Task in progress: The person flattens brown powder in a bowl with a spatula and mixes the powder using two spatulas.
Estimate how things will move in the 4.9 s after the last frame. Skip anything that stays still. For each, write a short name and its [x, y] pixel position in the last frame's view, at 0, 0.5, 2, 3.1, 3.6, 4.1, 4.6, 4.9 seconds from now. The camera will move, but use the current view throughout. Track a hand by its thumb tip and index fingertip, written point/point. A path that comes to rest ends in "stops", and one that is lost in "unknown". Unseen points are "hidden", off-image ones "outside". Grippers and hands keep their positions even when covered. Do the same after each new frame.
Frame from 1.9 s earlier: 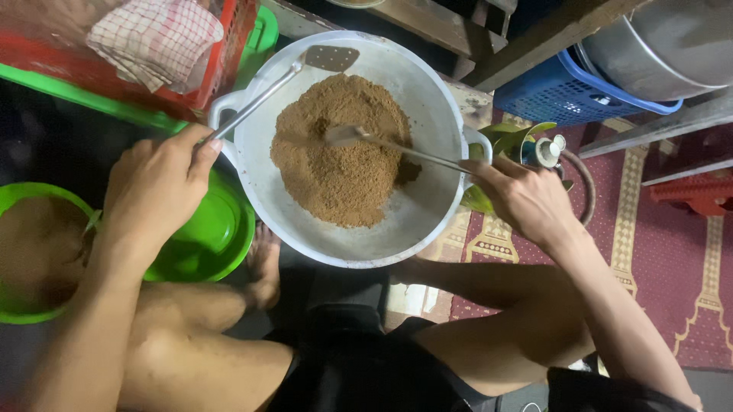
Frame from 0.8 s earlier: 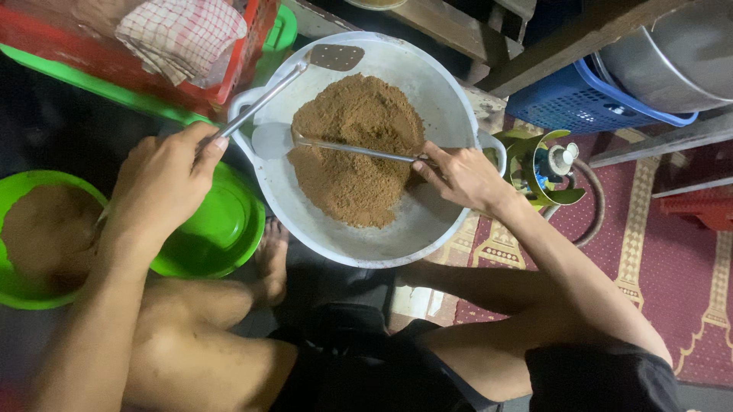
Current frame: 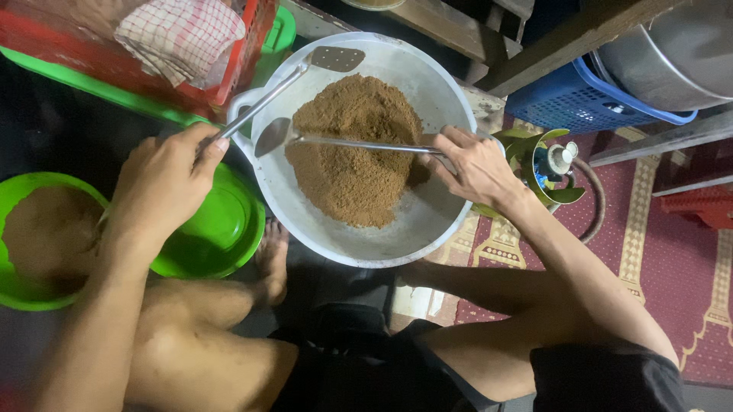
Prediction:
solid metal spatula: [355, 144] [352, 158] [352, 147] [356, 168] [362, 170] [377, 172] [460, 93] [423, 110]
right hand: [428, 158]/[438, 153] [418, 163]/[429, 158] [420, 156]/[432, 152] [422, 172]/[431, 166] [426, 179]/[434, 171] [441, 181]/[445, 173] [510, 115]/[513, 117] [459, 114]/[461, 117]

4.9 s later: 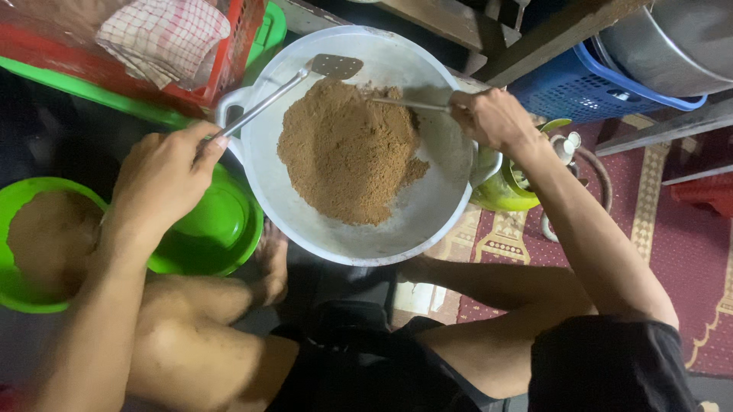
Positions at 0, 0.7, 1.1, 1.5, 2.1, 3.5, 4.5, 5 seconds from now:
perforated metal spatula: [276, 94] [287, 95] [291, 99] [294, 100] [292, 102] [289, 89] [273, 148] [284, 165]
solid metal spatula: [418, 105] [464, 94] [448, 151] [426, 146] [460, 111] [456, 137] [460, 143] [462, 142]
left hand: [221, 144]/[219, 137] [230, 141]/[228, 135] [235, 143]/[232, 141] [238, 144]/[234, 141] [236, 145]/[231, 139] [246, 123]/[226, 123] [244, 143]/[217, 154] [252, 172]/[240, 184]
right hand: [454, 108]/[457, 111] [521, 114]/[528, 111] [494, 158]/[490, 161] [466, 158]/[466, 151] [507, 131]/[506, 127] [493, 147]/[517, 163] [498, 158]/[511, 166] [515, 159]/[514, 167]

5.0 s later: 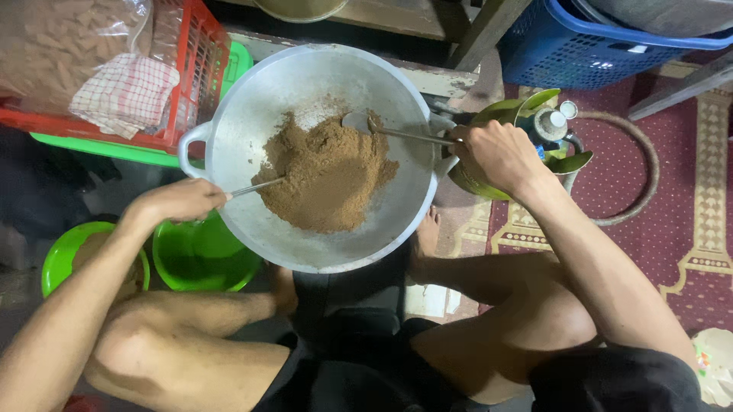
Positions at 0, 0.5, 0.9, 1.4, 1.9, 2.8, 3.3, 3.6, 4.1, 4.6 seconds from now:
perforated metal spatula: [258, 187] [262, 189] [266, 177] [270, 169] [222, 181] [228, 165] [263, 201] [277, 207] [277, 209] [267, 188]
left hand: [226, 197]/[221, 209] [225, 203]/[220, 217] [229, 193]/[219, 211] [227, 194]/[220, 207] [174, 212]/[154, 210] [207, 157]/[192, 148] [233, 202]/[220, 213] [247, 204]/[238, 223] [245, 211]/[230, 235] [229, 203]/[211, 227]
right hand: [474, 144]/[478, 152] [464, 148]/[480, 152] [457, 143]/[486, 150] [457, 144]/[489, 151] [460, 142]/[469, 143] [460, 149]/[472, 149] [489, 150]/[487, 157] [478, 146]/[482, 154] [459, 142]/[475, 152] [454, 145]/[452, 136]

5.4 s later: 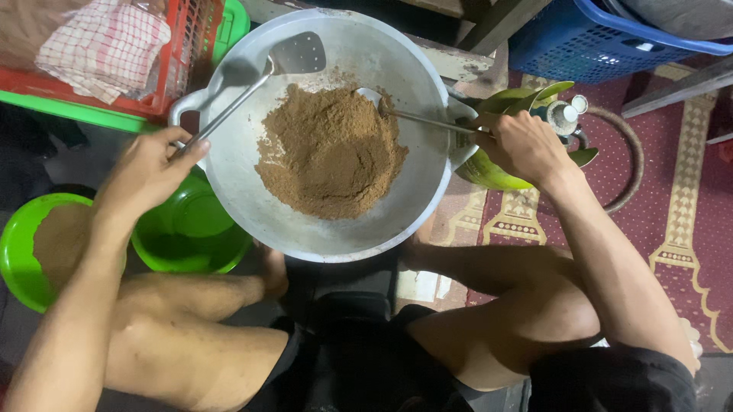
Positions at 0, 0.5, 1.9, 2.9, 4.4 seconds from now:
perforated metal spatula: [240, 100] [234, 124] [215, 92] [198, 156] [312, 167]
solid metal spatula: [432, 121] [458, 126] [412, 116] [435, 93] [437, 83]
left hand: [205, 145]/[200, 150] [188, 168]/[186, 169] [167, 143]/[163, 157] [156, 166]/[131, 162] [285, 196]/[289, 214]
right hand: [477, 134]/[477, 124] [503, 131]/[521, 144] [461, 140]/[454, 126] [501, 124]/[490, 104] [504, 122]/[504, 102]

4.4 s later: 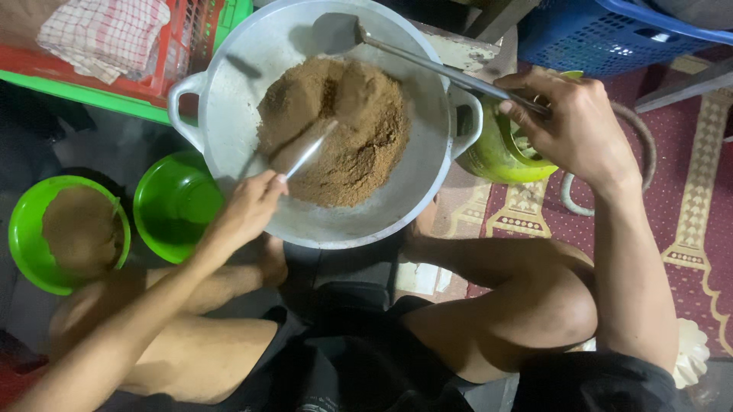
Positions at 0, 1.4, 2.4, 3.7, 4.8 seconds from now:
perforated metal spatula: [309, 153] [215, 69] [196, 56] [190, 118] [236, 114]
solid metal spatula: [433, 66] [446, 116] [369, 169] [455, 102] [423, 103]
left hand: [281, 182]/[286, 200] [173, 122]/[164, 119] [152, 120]/[144, 120] [140, 122]/[142, 120] [196, 141]/[193, 161]
right hand: [500, 108]/[502, 86] [484, 101]/[489, 97] [415, 187]/[414, 201] [522, 106]/[532, 140] [473, 130]/[469, 121]

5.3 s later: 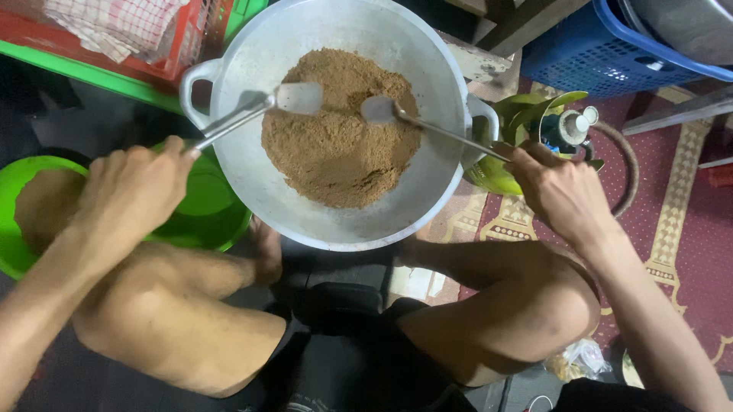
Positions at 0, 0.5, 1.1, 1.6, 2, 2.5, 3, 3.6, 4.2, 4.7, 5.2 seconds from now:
perforated metal spatula: [235, 124] [221, 78] [256, 85] [295, 109] [295, 83] [232, 100] [193, 143] [255, 156] [296, 152] [243, 125] [215, 111]
solid metal spatula: [449, 134] [476, 133] [422, 153] [401, 168] [412, 147] [437, 129] [469, 94] [420, 95] [420, 104] [448, 95] [479, 129]
left hand: [190, 157]/[166, 162] [183, 69]/[165, 65] [243, 76]/[202, 97] [262, 117]/[251, 136] [249, 109]/[241, 131] [191, 135]/[165, 131] [161, 143]/[128, 147] [233, 150]/[220, 167] [261, 180]/[256, 192] [199, 160]/[190, 159] [169, 102]/[152, 104]
right hand: [527, 166]/[519, 156] [521, 121]/[535, 134] [470, 138]/[459, 148] [444, 176]/[437, 172] [470, 168]/[460, 156] [536, 168]/[500, 150] [539, 105]/[542, 144] [464, 97]/[452, 90] [465, 126]/[459, 117] [513, 123]/[502, 108] [528, 120]/[536, 136]

